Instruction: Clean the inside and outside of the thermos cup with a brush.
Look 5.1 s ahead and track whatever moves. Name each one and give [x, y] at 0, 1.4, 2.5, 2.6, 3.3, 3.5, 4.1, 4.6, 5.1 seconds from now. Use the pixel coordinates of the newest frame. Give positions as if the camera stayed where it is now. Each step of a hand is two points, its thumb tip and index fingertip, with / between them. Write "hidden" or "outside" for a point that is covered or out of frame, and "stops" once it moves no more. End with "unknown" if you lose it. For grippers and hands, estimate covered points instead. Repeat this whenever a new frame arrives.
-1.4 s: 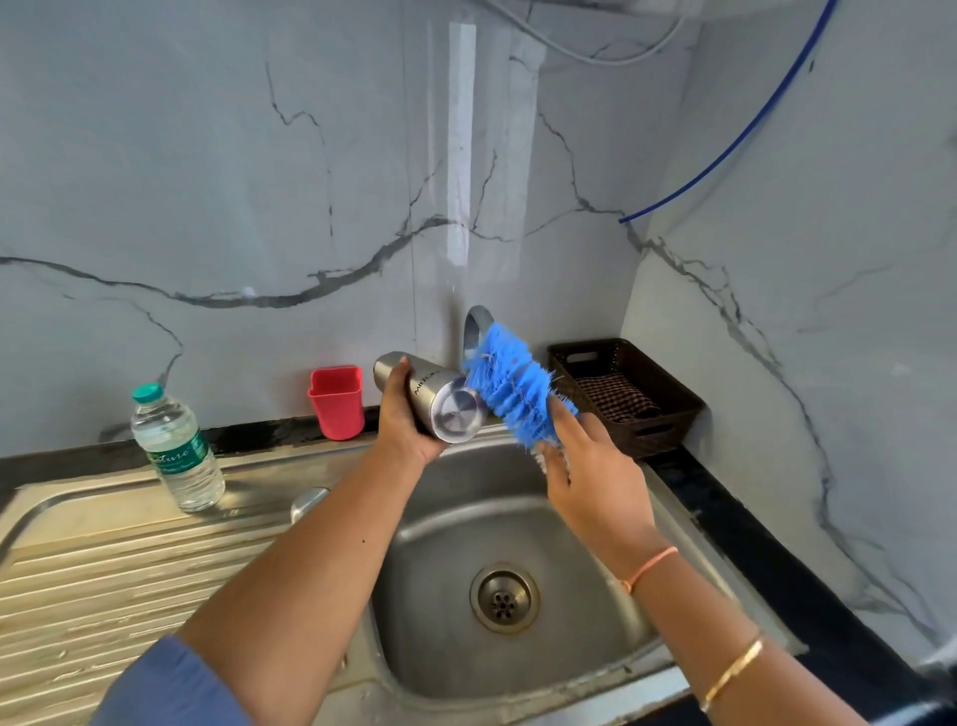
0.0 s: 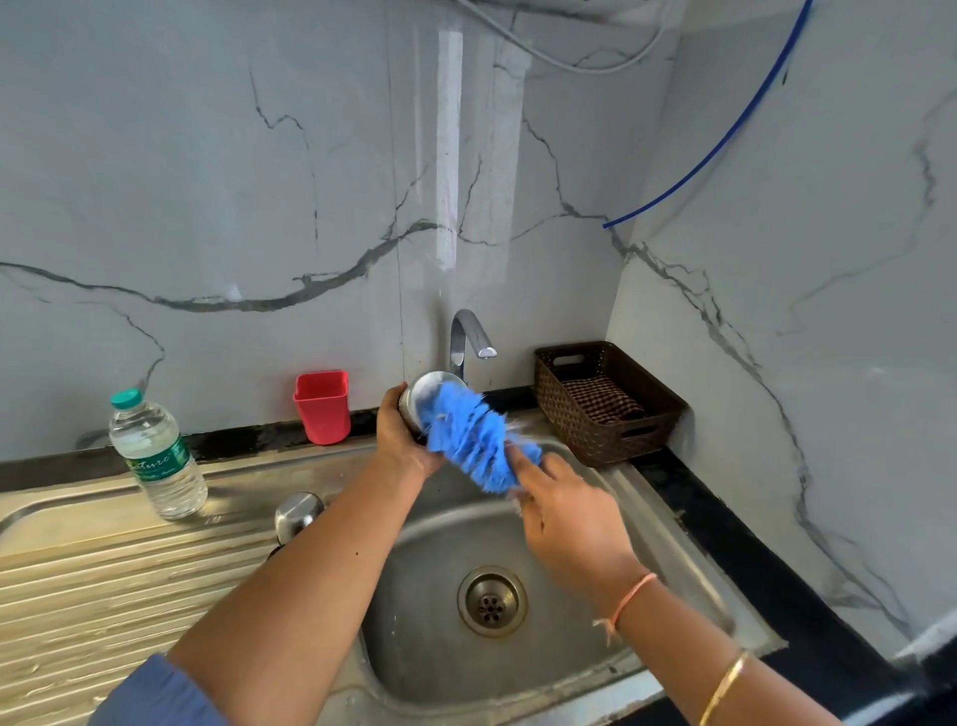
stainless steel thermos: [426, 398] [429, 394] [412, 423] [413, 442] [413, 472] [417, 443] [398, 495] [385, 468] [386, 515]
blue and white bottle brush: [474, 439] [465, 450] [501, 438] [499, 445] [515, 466] [522, 465] [515, 470] [516, 473] [507, 477]
left hand: [418, 380]/[445, 386] [422, 379]/[452, 389] [445, 424]/[394, 419] [448, 430]/[398, 425] [402, 517]/[399, 433] [393, 492]/[401, 417] [377, 487]/[401, 468] [367, 479]/[392, 455] [365, 534]/[390, 498]
right hand: [518, 488]/[503, 426] [510, 497]/[495, 442] [521, 476]/[520, 443] [522, 480]/[517, 454] [535, 499]/[532, 483] [545, 498]/[542, 479] [542, 501]/[536, 483] [542, 504]/[537, 485] [527, 505]/[526, 497]

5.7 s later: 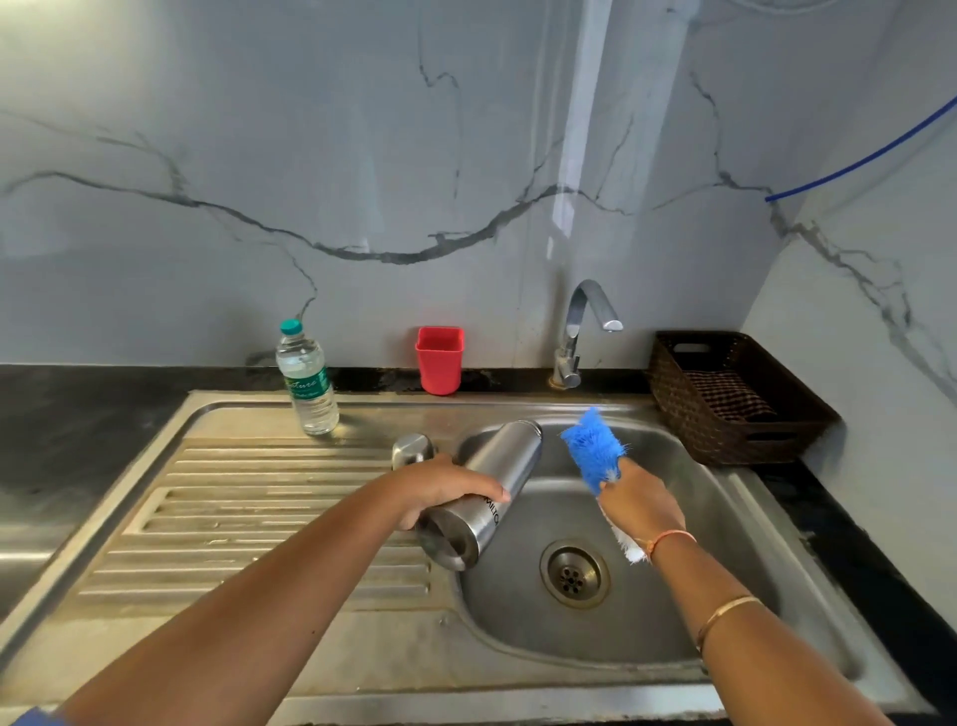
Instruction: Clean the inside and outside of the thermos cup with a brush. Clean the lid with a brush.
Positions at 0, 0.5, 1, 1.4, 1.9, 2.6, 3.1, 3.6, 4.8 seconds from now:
stainless steel thermos: [483, 491] [351, 528] [288, 495] [282, 455] [287, 457] [290, 460] [288, 457] [285, 442] [285, 442]
blue and white bottle brush: [595, 449] [543, 444] [517, 449] [523, 444] [519, 438] [514, 438] [504, 427] [488, 358] [447, 313]
left hand: [512, 506]/[466, 472] [334, 554]/[363, 483] [266, 525]/[284, 468] [296, 435]/[292, 348] [315, 421]/[293, 364] [331, 403]/[317, 365] [338, 387]/[318, 351] [420, 440]/[419, 418] [429, 496]/[406, 460]
right hand: [607, 484]/[610, 474] [552, 474]/[554, 468] [527, 481]/[529, 478] [530, 475]/[533, 472] [528, 471]/[528, 468] [524, 468]/[521, 467] [516, 457]/[515, 453] [501, 385]/[506, 374] [473, 302]/[472, 300]

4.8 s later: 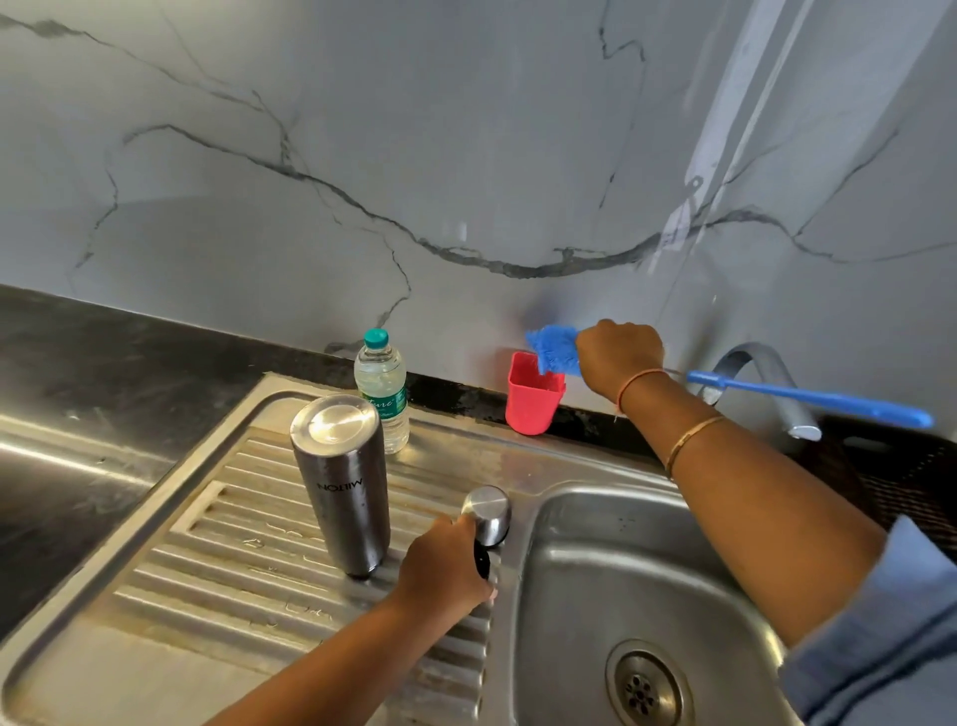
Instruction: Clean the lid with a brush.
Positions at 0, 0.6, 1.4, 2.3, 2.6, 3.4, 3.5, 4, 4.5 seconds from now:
blue and white bottle brush: [559, 350] [566, 352] [598, 397] [612, 509] [585, 518] [705, 552] [721, 560] [689, 552] [694, 542]
black thermos stopper lid: [478, 560] [469, 547] [501, 504] [541, 493] [537, 515] [655, 534] [662, 531] [639, 542] [651, 550]
left hand: [499, 582]/[478, 523] [490, 561]/[465, 523] [504, 480]/[502, 487] [555, 488]/[555, 447] [557, 448]/[562, 453] [675, 481]/[676, 502] [672, 480]/[672, 500] [653, 473]/[679, 500] [659, 487]/[681, 514]
right hand: [597, 345]/[593, 339] [596, 372]/[599, 356] [617, 444]/[613, 418] [630, 572]/[619, 522] [620, 592]/[607, 525] [737, 640]/[721, 598] [740, 641]/[727, 620] [729, 641]/[706, 586] [719, 627]/[699, 587]

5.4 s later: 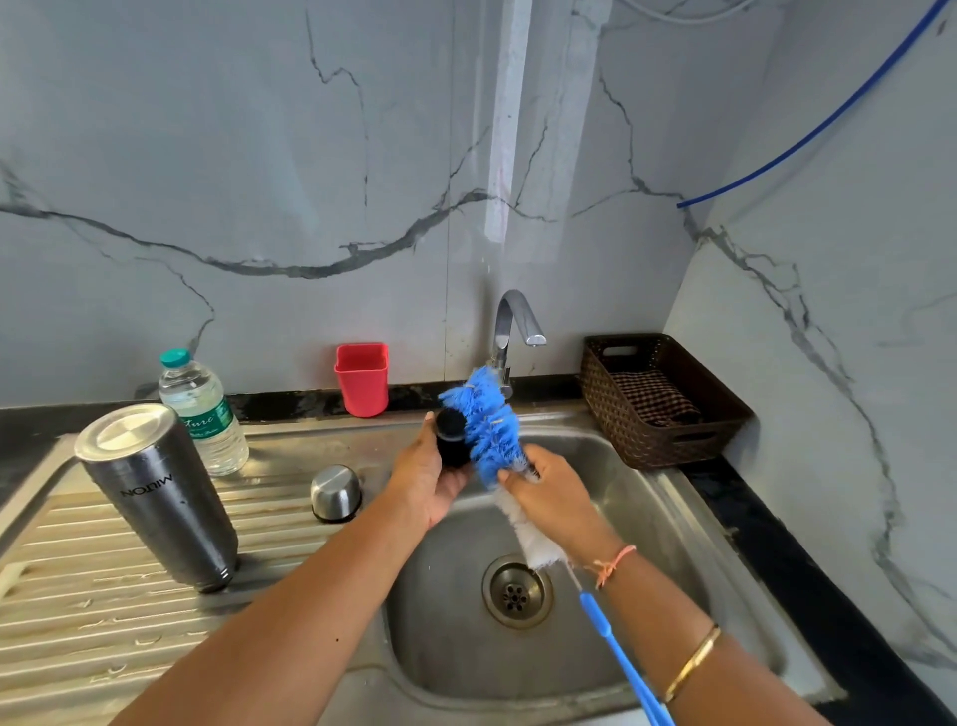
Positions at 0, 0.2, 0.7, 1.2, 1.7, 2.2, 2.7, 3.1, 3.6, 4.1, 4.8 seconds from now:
left hand: [447, 413]/[470, 421] [451, 410]/[474, 416] [461, 426]/[484, 428] [445, 416]/[460, 413] [455, 417]/[455, 417] [440, 408]/[451, 405] [445, 416]/[449, 413] [443, 417]/[444, 411] [460, 431]/[460, 424] [454, 417]/[453, 414] [442, 414]/[457, 406]
right hand: [495, 465]/[487, 460] [501, 466]/[493, 460] [503, 481]/[495, 476] [488, 470]/[479, 466] [508, 477]/[495, 433] [499, 455]/[490, 451] [514, 457]/[501, 448] [511, 461]/[497, 452] [508, 458]/[497, 447] [519, 458]/[510, 447] [511, 452]/[507, 387]

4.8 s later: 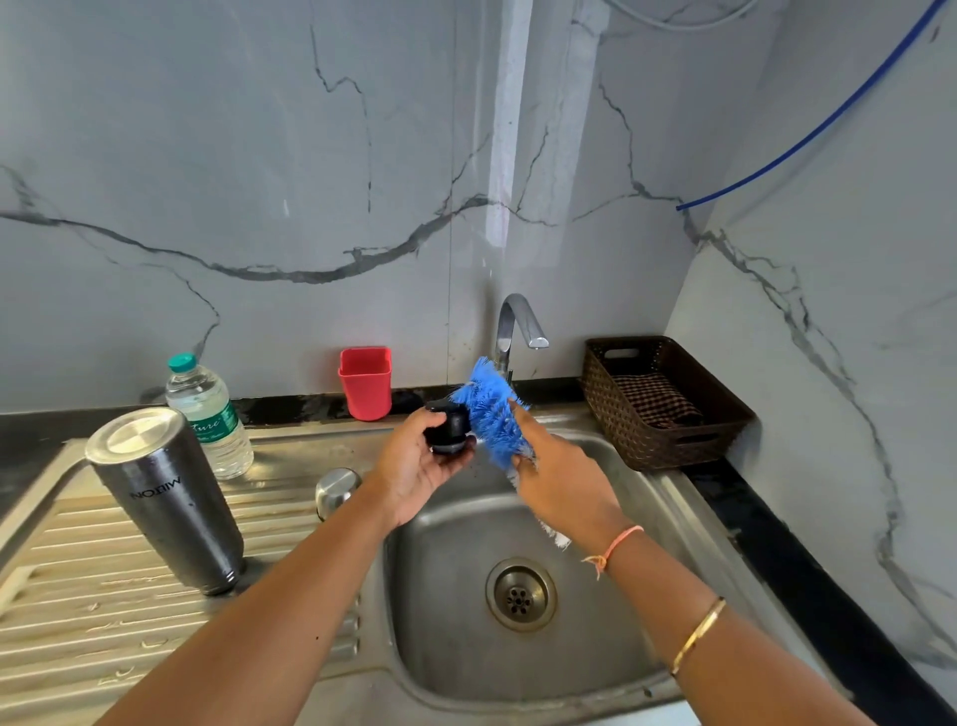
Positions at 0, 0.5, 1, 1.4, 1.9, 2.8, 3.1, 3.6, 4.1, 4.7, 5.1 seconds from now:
blue and white bottle brush: [493, 413] [479, 419] [480, 421] [499, 419] [484, 431] [473, 436] [479, 425] [490, 422] [456, 428] [502, 404] [466, 393]
black thermos stopper lid: [447, 427] [436, 422] [440, 420] [451, 422] [435, 428] [428, 434] [431, 426] [455, 449] [428, 444] stops
left hand: [446, 417]/[461, 408] [441, 390]/[462, 402] [423, 380]/[468, 412] [438, 399]/[469, 413] [436, 405]/[453, 409] [418, 404]/[446, 402] [416, 399]/[438, 405] [439, 424]/[462, 430] [434, 408]/[459, 410] [422, 425]/[428, 429] [421, 415]/[439, 420]
right hand: [514, 454]/[511, 389] [498, 469]/[500, 401] [496, 471]/[499, 403] [506, 462]/[510, 400] [499, 473]/[501, 414] [497, 482]/[496, 420] [497, 473]/[496, 407] [509, 462]/[508, 400] [482, 475]/[475, 403] [494, 445]/[513, 400] [430, 473]/[481, 385]

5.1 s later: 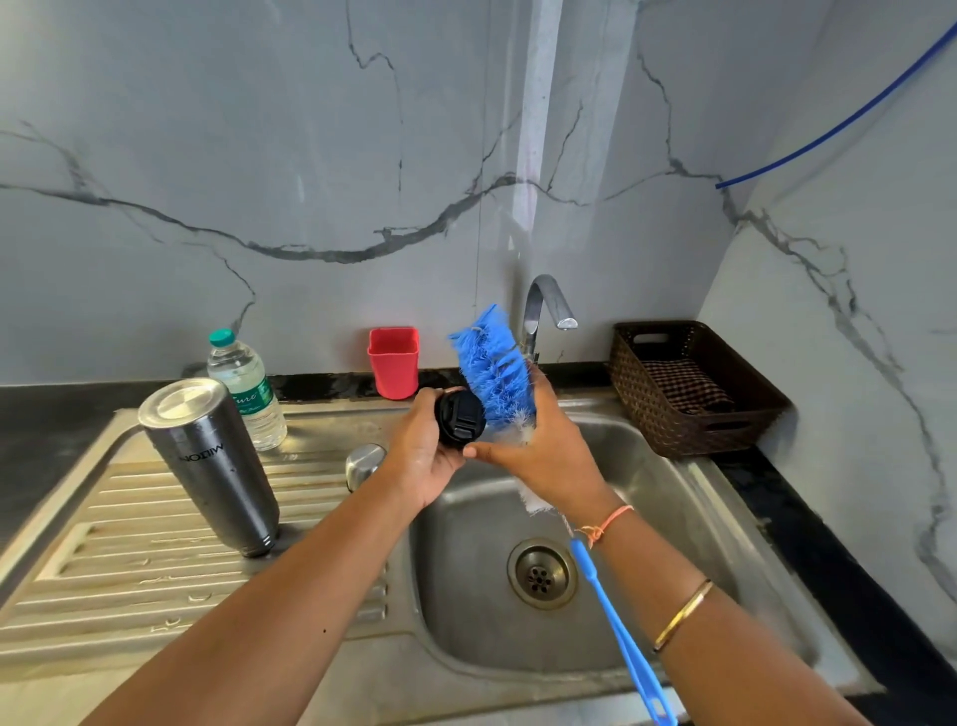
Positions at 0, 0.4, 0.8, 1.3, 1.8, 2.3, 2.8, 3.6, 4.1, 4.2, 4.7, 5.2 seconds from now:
blue and white bottle brush: [495, 371] [502, 373] [508, 370] [502, 389] [510, 386] [529, 357] [474, 399] [478, 423] [487, 404] [483, 415] [520, 426] [527, 432]
black thermos stopper lid: [459, 418] [461, 408] [463, 411] [467, 409] [463, 409] [477, 409] [435, 414] [436, 430] [454, 421] [444, 420] [422, 414] [433, 433]
left hand: [450, 392]/[468, 397] [450, 366]/[472, 379] [455, 369]/[472, 377] [464, 374]/[461, 366] [460, 372]/[462, 373] [475, 393]/[474, 392] [439, 378]/[459, 380] [450, 399]/[466, 399] [458, 396]/[477, 398] [452, 392]/[467, 394] [408, 379]/[425, 390] [451, 404]/[440, 408]
right hand: [459, 447]/[510, 364] [464, 440]/[509, 377] [489, 397]/[504, 385] [474, 406]/[464, 407] [477, 424]/[484, 412] [504, 398]/[528, 376] [516, 438]/[488, 367] [500, 457]/[491, 408] [501, 440]/[492, 411] [500, 452]/[488, 422] [539, 469]/[526, 440] [534, 463]/[525, 437]

